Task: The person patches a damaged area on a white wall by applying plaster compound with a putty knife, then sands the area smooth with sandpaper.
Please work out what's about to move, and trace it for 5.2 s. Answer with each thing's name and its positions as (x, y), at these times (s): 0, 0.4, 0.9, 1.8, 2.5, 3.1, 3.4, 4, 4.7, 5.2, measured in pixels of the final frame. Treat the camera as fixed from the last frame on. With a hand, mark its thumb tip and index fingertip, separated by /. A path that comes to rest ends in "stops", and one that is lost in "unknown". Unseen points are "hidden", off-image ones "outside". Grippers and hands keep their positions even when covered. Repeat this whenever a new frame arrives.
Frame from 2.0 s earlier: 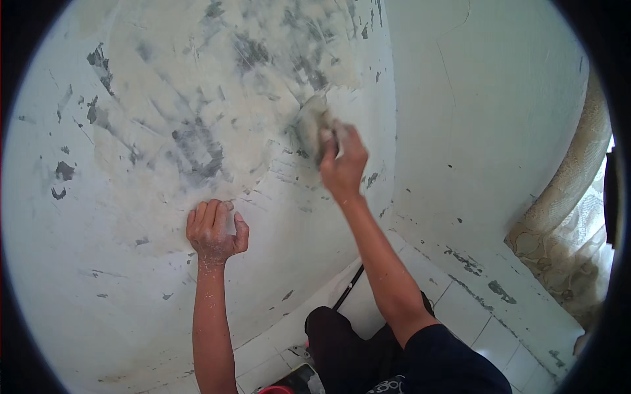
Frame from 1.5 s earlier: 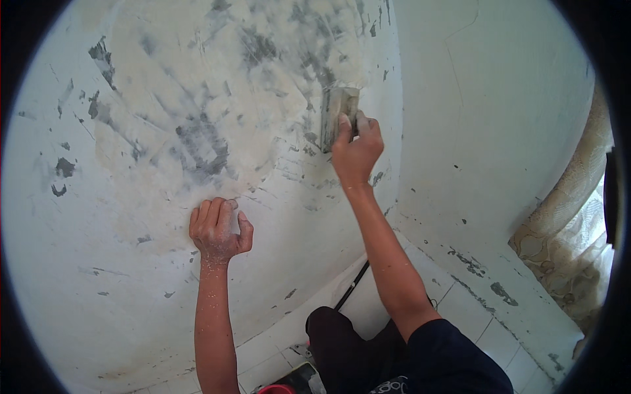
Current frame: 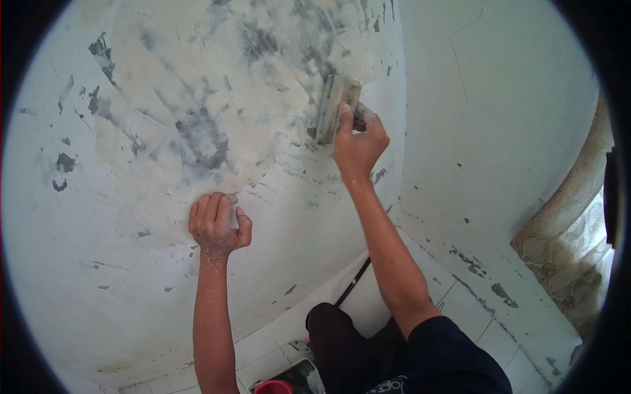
metal plastering trowel: (338, 106) (345, 119) (324, 121) (299, 102) (304, 123) (305, 92) (350, 98) (300, 155) (295, 126) (335, 111)
right hand: (344, 111)/(351, 107) (352, 122)/(354, 117) (337, 127)/(341, 117) (306, 104)/(313, 102) (318, 132)/(324, 122) (315, 89)/(322, 95) (352, 98)/(360, 92) (314, 149)/(321, 137) (302, 118)/(310, 110) (343, 108)/(349, 100)

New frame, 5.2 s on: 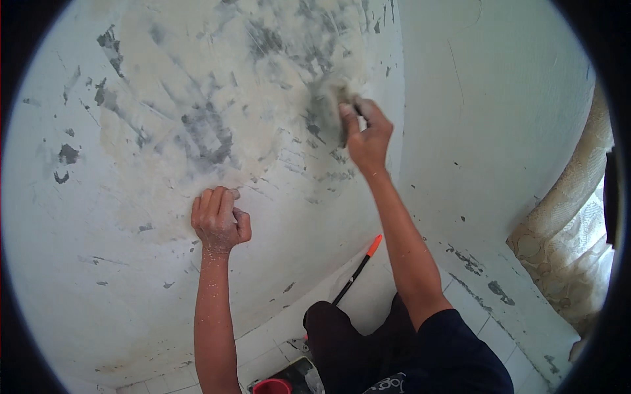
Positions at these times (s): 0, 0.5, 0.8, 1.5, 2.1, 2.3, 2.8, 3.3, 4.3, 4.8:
metal plastering trowel: (337, 110) (359, 196) (336, 171) (336, 159) (305, 141) (305, 160) (278, 184) (283, 177) (342, 132) (326, 166)
right hand: (345, 107)/(352, 100) (365, 194)/(365, 194) (341, 171)/(347, 170) (347, 160)/(348, 163) (315, 144)/(325, 143) (312, 155)/(322, 147) (292, 186)/(298, 176) (300, 181)/(308, 176) (342, 141)/(350, 137) (331, 168)/(339, 166)

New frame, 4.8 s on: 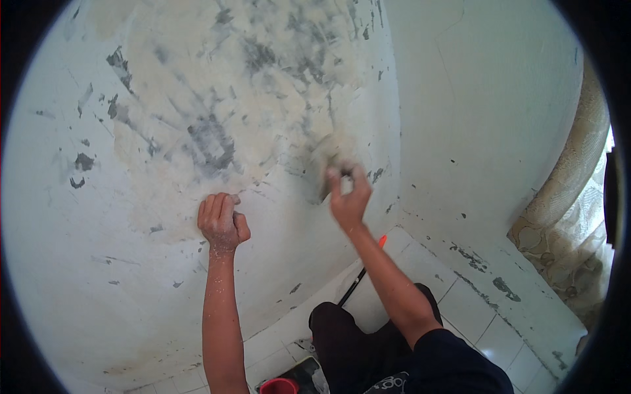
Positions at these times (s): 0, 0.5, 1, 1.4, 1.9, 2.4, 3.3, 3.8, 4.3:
metal plastering trowel: (326, 167) (316, 198) (286, 185) (352, 187) (340, 185) (307, 220) (358, 208) (299, 191) (304, 231)
right hand: (331, 170)/(339, 167) (322, 197)/(328, 192) (304, 190)/(312, 184) (361, 192)/(348, 181) (345, 187)/(350, 186) (311, 228)/(318, 223) (364, 214)/(352, 203) (308, 201)/(314, 188) (311, 237)/(314, 225)

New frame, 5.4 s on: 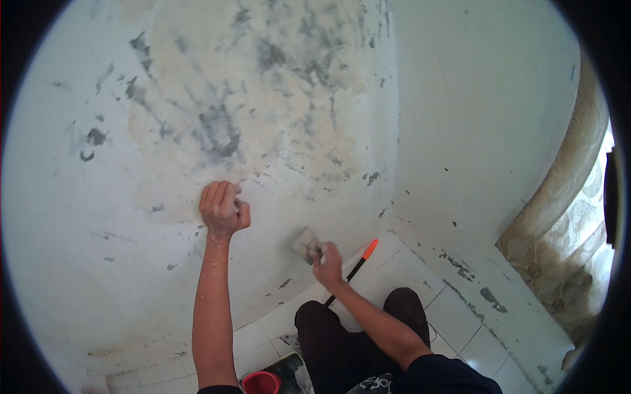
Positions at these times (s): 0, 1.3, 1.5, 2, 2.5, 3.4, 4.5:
metal plastering trowel: (307, 244) (283, 253) (248, 291) (212, 373) (251, 379) outside outside
paintbrush with red-tipped handle: hidden (317, 389) (317, 389) (317, 389) (317, 389) (264, 380) (264, 387)
left hand: (238, 200)/(238, 191) (304, 331)/(283, 307) (301, 353)/(272, 326) (230, 390)/(224, 379) (250, 385)/(252, 383) outside outside
right hand: (315, 251)/(318, 244) (301, 253)/(286, 241) (267, 292)/(248, 276) (233, 361)/(218, 354) (306, 354)/(307, 342) (259, 363)/(266, 358) (260, 379)/(262, 375)

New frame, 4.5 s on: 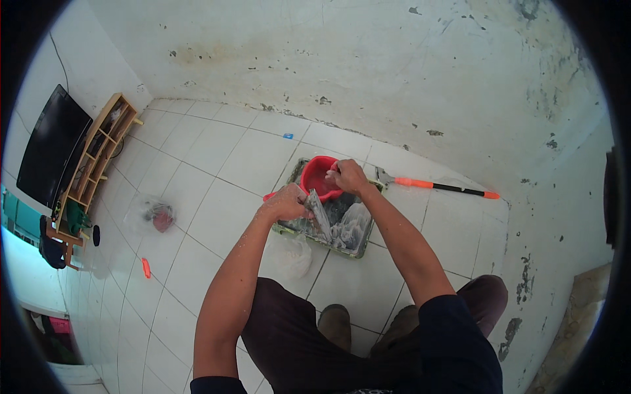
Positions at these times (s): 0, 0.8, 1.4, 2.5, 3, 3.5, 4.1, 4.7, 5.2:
metal plastering trowel: (317, 213) (318, 216) (328, 217) (329, 219) (324, 219) (328, 218) (335, 220) (329, 218) (336, 210)
left hand: (310, 219)/(299, 213) (310, 220)/(300, 214) (315, 219)/(308, 212) (319, 222)/(311, 214) (320, 221)/(315, 210) (317, 221)/(312, 210) (328, 220)/(319, 210) (324, 220)/(317, 210) (330, 214)/(322, 208)

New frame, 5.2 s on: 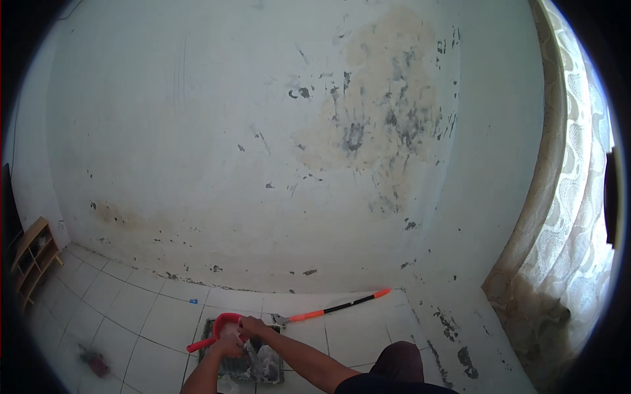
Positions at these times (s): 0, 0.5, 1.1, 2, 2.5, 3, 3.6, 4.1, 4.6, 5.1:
metal plastering trowel: (248, 353) (250, 357) (250, 359) (247, 361) (258, 367) (264, 362) stops
clear plastic bag with red and dark items: (94, 361) (94, 361) (94, 361) (94, 361) (94, 361) (94, 361) (94, 361) (94, 361) (94, 361) (102, 376)
left hand: (244, 357)/(237, 354) (245, 358)/(238, 355) (242, 358)/(236, 354) (248, 361)/(240, 360) (260, 365)/(253, 365) (249, 329)/(243, 327) (204, 384)/(204, 382) (171, 355)/(170, 355) (81, 353)/(60, 343) (121, 380)/(115, 375)
right hand: (237, 331)/(240, 327) (239, 332)/(241, 328) (243, 333)/(244, 329) (265, 300)/(262, 293) (279, 319)/(274, 315) (255, 317)/(257, 315) (242, 332)/(242, 329) (210, 320)/(211, 319) (208, 351)/(207, 348) (179, 352)/(181, 349)

